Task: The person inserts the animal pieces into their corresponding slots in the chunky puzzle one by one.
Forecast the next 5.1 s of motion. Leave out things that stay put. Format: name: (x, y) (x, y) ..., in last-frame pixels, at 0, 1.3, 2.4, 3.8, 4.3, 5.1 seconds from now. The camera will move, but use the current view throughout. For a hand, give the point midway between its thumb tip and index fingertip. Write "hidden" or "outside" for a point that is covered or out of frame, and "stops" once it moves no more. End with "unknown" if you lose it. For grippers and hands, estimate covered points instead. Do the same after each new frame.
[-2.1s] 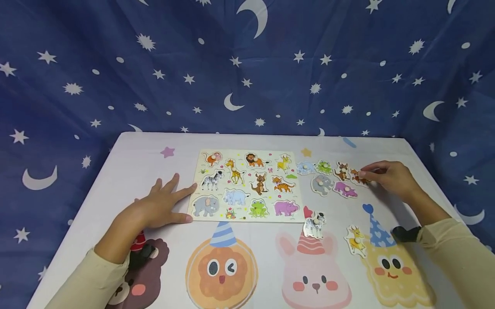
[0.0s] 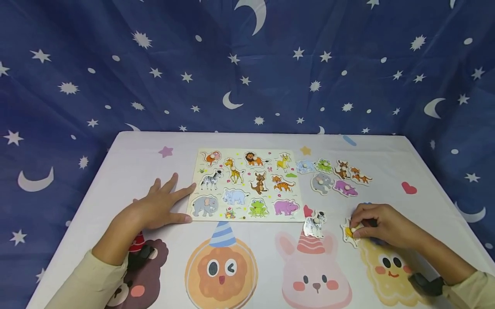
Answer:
yellow deer puzzle piece: (350, 233) (298, 181) (282, 162) stops
right hand: (351, 233) (300, 180) (282, 161) (282, 163) (297, 167) (320, 214)

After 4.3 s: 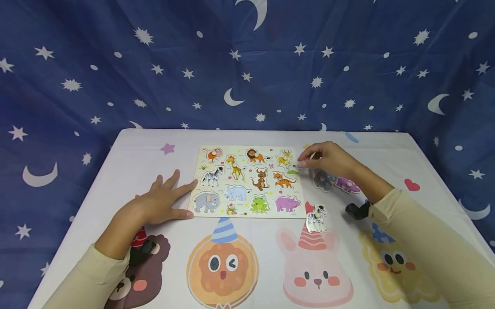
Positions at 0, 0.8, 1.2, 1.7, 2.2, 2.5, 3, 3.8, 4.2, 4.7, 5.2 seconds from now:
zebra puzzle piece: (316, 220) (316, 220) (315, 223) (315, 223) (315, 223) (316, 221) (304, 208) (249, 189) (229, 190) (221, 184) (213, 180)
right hand: (299, 164) (321, 210) (317, 218) (315, 218) (315, 218) (316, 216) (305, 203) (250, 186) (230, 186) (224, 182) (218, 176)

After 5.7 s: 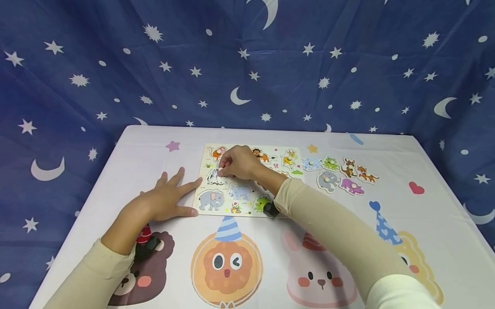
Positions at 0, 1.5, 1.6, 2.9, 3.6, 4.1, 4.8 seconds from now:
brown kangaroo puzzle piece: (349, 168) hidden hidden (349, 168) (347, 169) (349, 169) (318, 168)
right hand: (219, 173) (288, 146) (305, 146) (351, 166) (348, 169) (352, 169) (320, 167)

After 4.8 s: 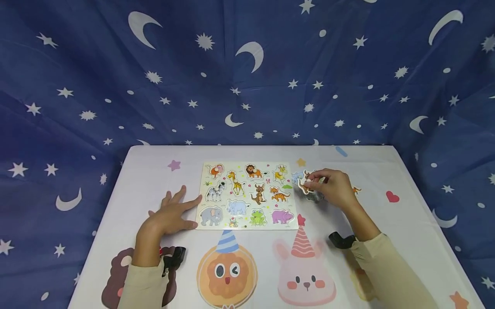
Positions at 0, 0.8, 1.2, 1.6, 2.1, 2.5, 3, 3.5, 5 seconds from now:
brown kangaroo puzzle piece: (304, 183) (265, 190) (256, 194) stops
right hand: (306, 183) (267, 190) (257, 192) (257, 193) (257, 194) (257, 195) (272, 191) (324, 180) (349, 189)

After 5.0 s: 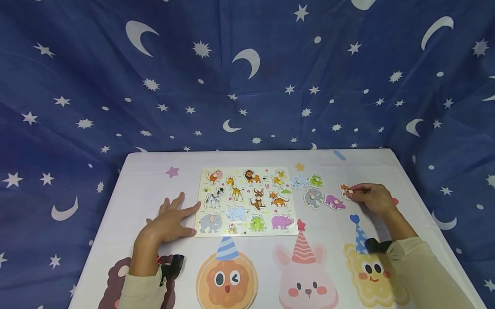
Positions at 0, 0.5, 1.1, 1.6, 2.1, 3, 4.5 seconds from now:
orange tiger puzzle piece: (347, 191) (345, 189) (318, 184) (294, 189) (280, 195) (277, 198) (279, 200)
right hand: (348, 193) (346, 190) (319, 187) (295, 192) (281, 197) (276, 200) (291, 185)

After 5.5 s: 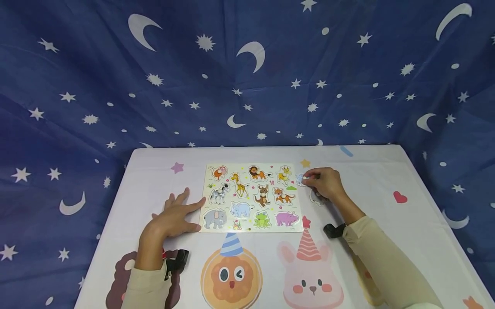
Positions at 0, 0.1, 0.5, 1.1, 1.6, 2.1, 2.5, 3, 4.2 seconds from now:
light blue rhino puzzle piece: (303, 179) (304, 179) (304, 178) (281, 184) (258, 194) (241, 205) (238, 208) stops
right hand: (303, 179) (304, 180) (306, 180) (284, 186) (260, 196) (242, 205) (240, 210) (237, 211) (248, 205)

